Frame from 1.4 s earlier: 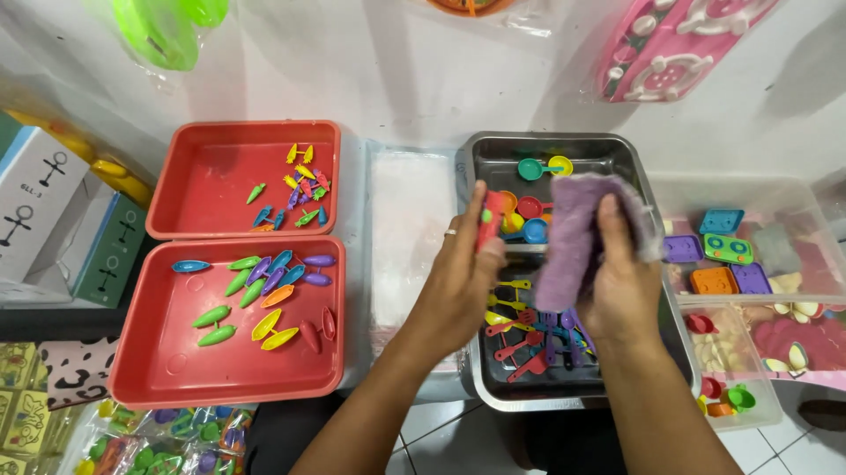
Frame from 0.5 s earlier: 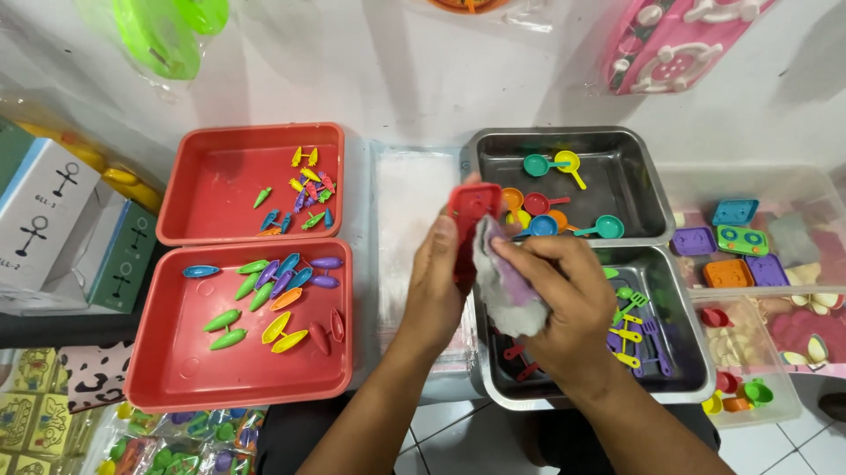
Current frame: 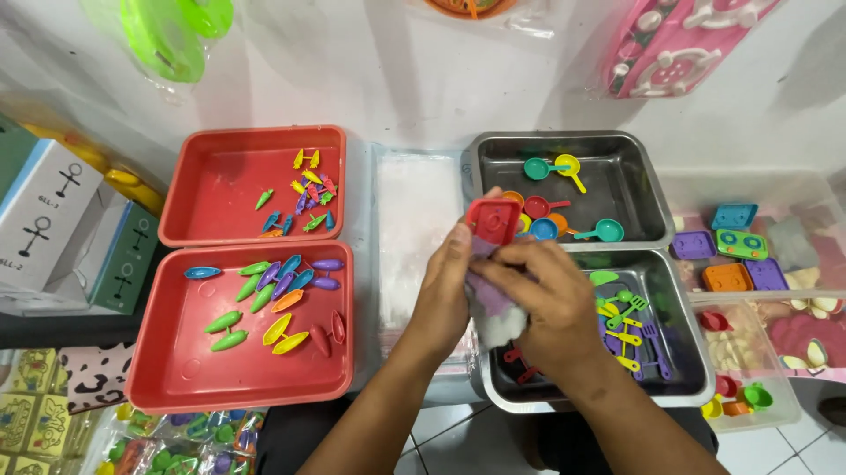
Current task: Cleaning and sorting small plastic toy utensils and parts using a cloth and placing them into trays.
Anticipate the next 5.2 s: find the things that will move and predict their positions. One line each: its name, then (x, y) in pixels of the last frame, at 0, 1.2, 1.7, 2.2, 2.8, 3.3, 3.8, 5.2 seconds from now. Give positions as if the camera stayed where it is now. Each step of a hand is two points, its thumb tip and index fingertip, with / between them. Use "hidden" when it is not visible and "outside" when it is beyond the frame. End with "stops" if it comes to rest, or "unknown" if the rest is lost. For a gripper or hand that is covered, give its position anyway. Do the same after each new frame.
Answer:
red toy stove: (490, 230) (492, 237) (494, 242) (480, 239) (495, 224) (502, 224) (463, 223) (468, 222)
purple and grey cloth: (493, 296) (517, 273) (526, 262) (533, 268) (499, 289) (504, 286) (480, 305) (497, 269)
left hand: (456, 231)/(488, 194) (471, 237)/(507, 199) (470, 242)/(506, 233) (448, 227)/(494, 249) (454, 224)/(501, 254) (466, 227)/(510, 238) (423, 235)/(464, 207) (433, 232)/(479, 222)
right hand: (488, 274)/(487, 261) (504, 259)/(503, 236) (526, 239)/(516, 221) (516, 254)/(507, 230) (484, 267)/(481, 253) (490, 264)/(486, 255) (453, 294)/(445, 275) (483, 263)/(472, 248)

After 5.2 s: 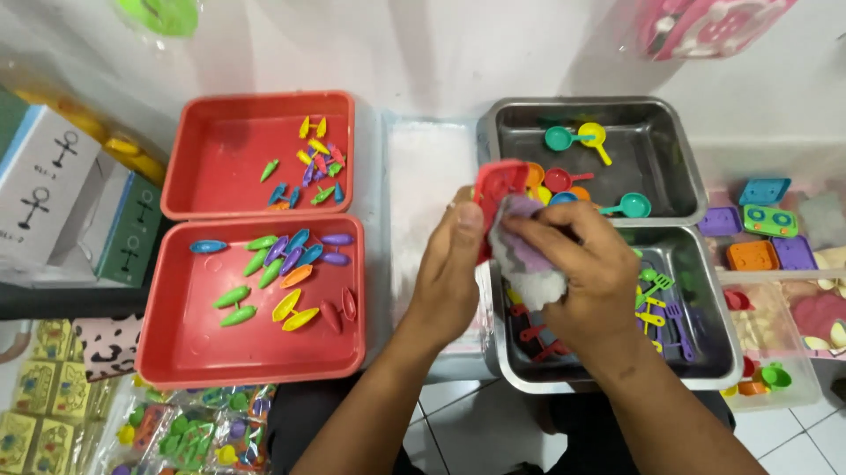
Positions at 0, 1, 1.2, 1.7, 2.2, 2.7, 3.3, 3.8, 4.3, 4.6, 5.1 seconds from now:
red toy stove: (497, 202) (493, 207) (474, 205) (475, 183) (501, 219) (504, 263) (463, 199) (457, 194) (433, 206) stops
purple and grey cloth: (526, 253) (510, 293) (540, 262) (508, 247) (586, 216) (519, 229) (510, 249) (704, 217) (595, 254) (588, 258) (581, 251)
left hand: (459, 213)/(508, 202) (453, 216)/(490, 184) (463, 201)/(481, 164) (461, 201)/(481, 155) (487, 207)/(488, 166) (494, 227)/(536, 219) (444, 186)/(465, 152) (478, 191)/(458, 167) (586, 272)/(569, 230) (570, 248)/(565, 229) (562, 236)/(569, 227)
right hand: (512, 246)/(499, 230) (490, 281)/(481, 261) (517, 257)/(506, 243) (486, 284)/(483, 224) (607, 218)/(598, 179) (526, 271)/(511, 193) (530, 308)/(487, 237) (740, 187)/(732, 177) (602, 255)/(609, 230) (603, 242)/(600, 226) (597, 251)/(607, 213)

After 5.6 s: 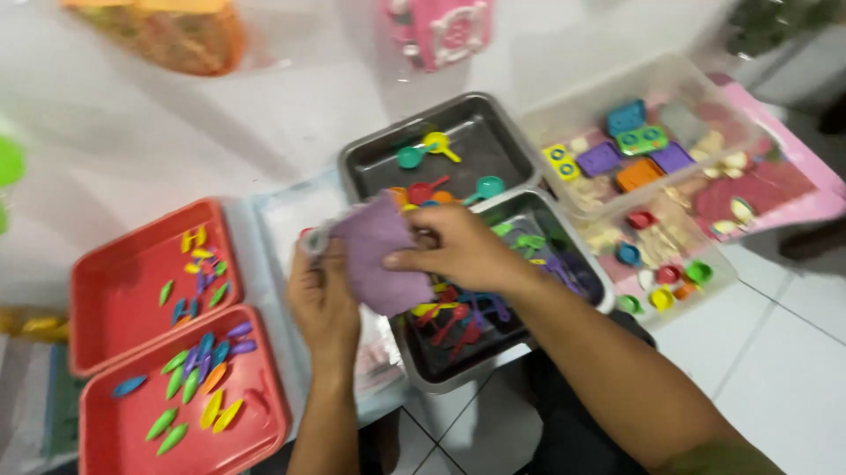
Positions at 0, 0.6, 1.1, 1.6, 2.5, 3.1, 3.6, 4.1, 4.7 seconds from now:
purple and grey cloth: (374, 253) (287, 256) (292, 266) (312, 249) (327, 263) (347, 245) (327, 245) (298, 260) (318, 249)
green toy pot: (628, 305) (628, 305) (621, 306) (677, 189) (368, 238) (377, 239) (343, 236) (336, 244) (382, 229)
left hand: (336, 239)/(345, 231) (268, 256)/(252, 220) (280, 259)/(285, 238) (292, 255)/(297, 238) (337, 263)/(332, 233) (324, 246)/(348, 237) (294, 264)/(333, 235) (269, 271)/(302, 231) (295, 250)/(348, 240)
right hand: (390, 272)/(404, 252) (694, 231)/(676, 259) (633, 307)/(634, 295) (685, 194)/(678, 167) (353, 264)/(345, 224) (369, 251)/(363, 223) (321, 274)/(317, 240) (322, 272)/(309, 238) (366, 263)/(364, 212)

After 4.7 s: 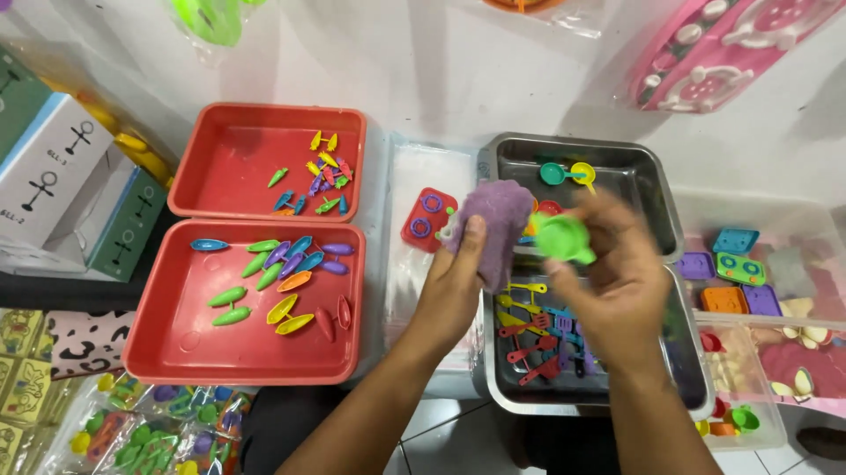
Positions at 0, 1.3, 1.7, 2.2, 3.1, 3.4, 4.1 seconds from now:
purple and grey cloth: (490, 228) (523, 248) (495, 270) (506, 260) (523, 273) (516, 263) (507, 270)
green toy pot: (563, 239) (560, 219) (523, 261) (531, 260) (546, 258) (533, 261) (534, 248)
left hand: (481, 221)/(513, 233) (505, 279)/(538, 256) (489, 241)/(506, 247) (513, 252)/(520, 237) (514, 252)/(529, 248) (506, 258)/(527, 255) (505, 271)/(510, 249)
right hand: (539, 263)/(568, 215) (541, 243)/(569, 200) (507, 276)/(516, 234) (515, 269)/(526, 228) (527, 279)/(534, 231) (535, 290)/(535, 229) (532, 275)/(533, 220)

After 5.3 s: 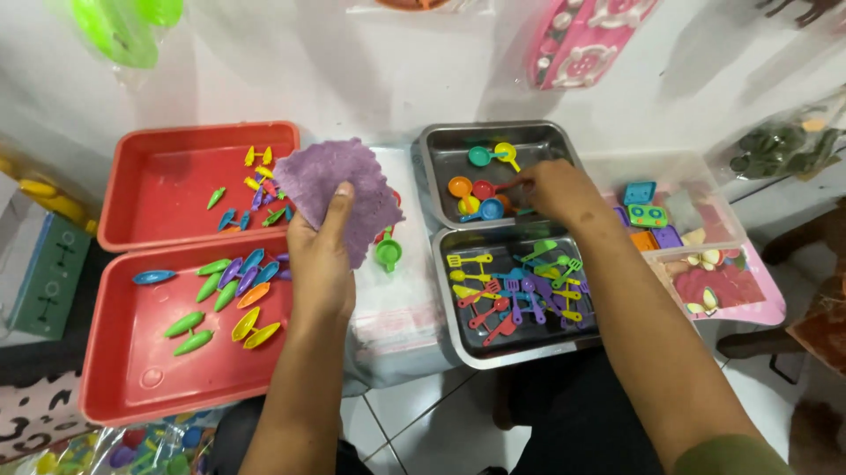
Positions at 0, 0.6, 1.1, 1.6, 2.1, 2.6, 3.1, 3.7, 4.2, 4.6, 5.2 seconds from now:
purple and grey cloth: (337, 194) (359, 196) (443, 205) (465, 233) (483, 243) (445, 205) (447, 215) (281, 187) (298, 193) (339, 189) (368, 193)
orange toy pan: (505, 203) (525, 154) (458, 197) (474, 222) (459, 212) (442, 200) (439, 215) (412, 233) (372, 231) (373, 243) (373, 243)
left hand: (342, 189)/(341, 179) (355, 191)/(359, 179) (435, 219)/(453, 203) (463, 225)/(459, 237) (468, 233)/(457, 249) (436, 208)/(452, 229) (439, 223)/(447, 243) (256, 192)/(273, 176) (254, 195)/(277, 173) (325, 180)/(325, 166) (361, 187)/(355, 176)
right hand: (529, 203)/(518, 191) (536, 167)/(530, 154) (472, 205)/(467, 218) (492, 239)/(490, 254) (501, 244)/(503, 260) (468, 233)/(453, 221) (461, 246)/(442, 252) (438, 245)/(427, 239) (410, 257)/(409, 222) (537, 242)/(530, 227) (536, 267)/(539, 258)

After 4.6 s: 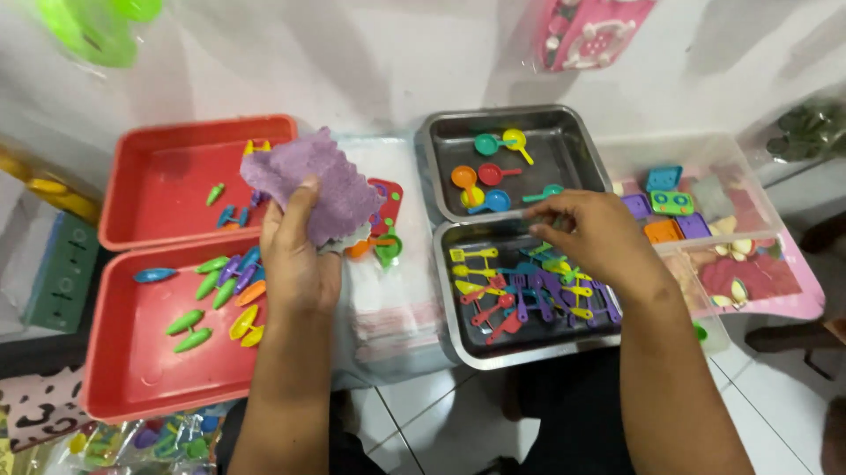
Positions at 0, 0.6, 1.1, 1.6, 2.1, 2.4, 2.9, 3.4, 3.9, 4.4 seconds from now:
purple and grey cloth: (315, 186) (349, 188) (362, 192) (359, 194) (370, 190) (453, 207) (460, 240) (467, 257) (467, 257) (459, 252)
green toy utensil set: (555, 257) (555, 257) (559, 242) (537, 254) (537, 254) (537, 254) hidden hidden hidden hidden
yellow toy utensil set: (576, 289) (576, 289) (576, 289) (569, 283) (616, 227) (520, 245) (503, 222) (505, 230) (508, 229) (498, 238)
left hand: (296, 177)/(300, 160) (339, 182)/(335, 170) (353, 188)/(350, 180) (344, 184)/(337, 173) (359, 193)/(365, 178) (442, 214)/(461, 220) (446, 258)/(466, 255) (463, 253)/(469, 246) (466, 249)/(468, 251) (446, 230)/(449, 254)
right hand: (536, 236)/(529, 219) (540, 260)/(544, 250) (568, 233)/(569, 213) (570, 275)/(578, 271) (616, 224)/(611, 209) (531, 237)/(529, 211) (487, 220)/(494, 187) (483, 225)/(484, 206) (474, 230)/(472, 217) (484, 241)/(472, 221)

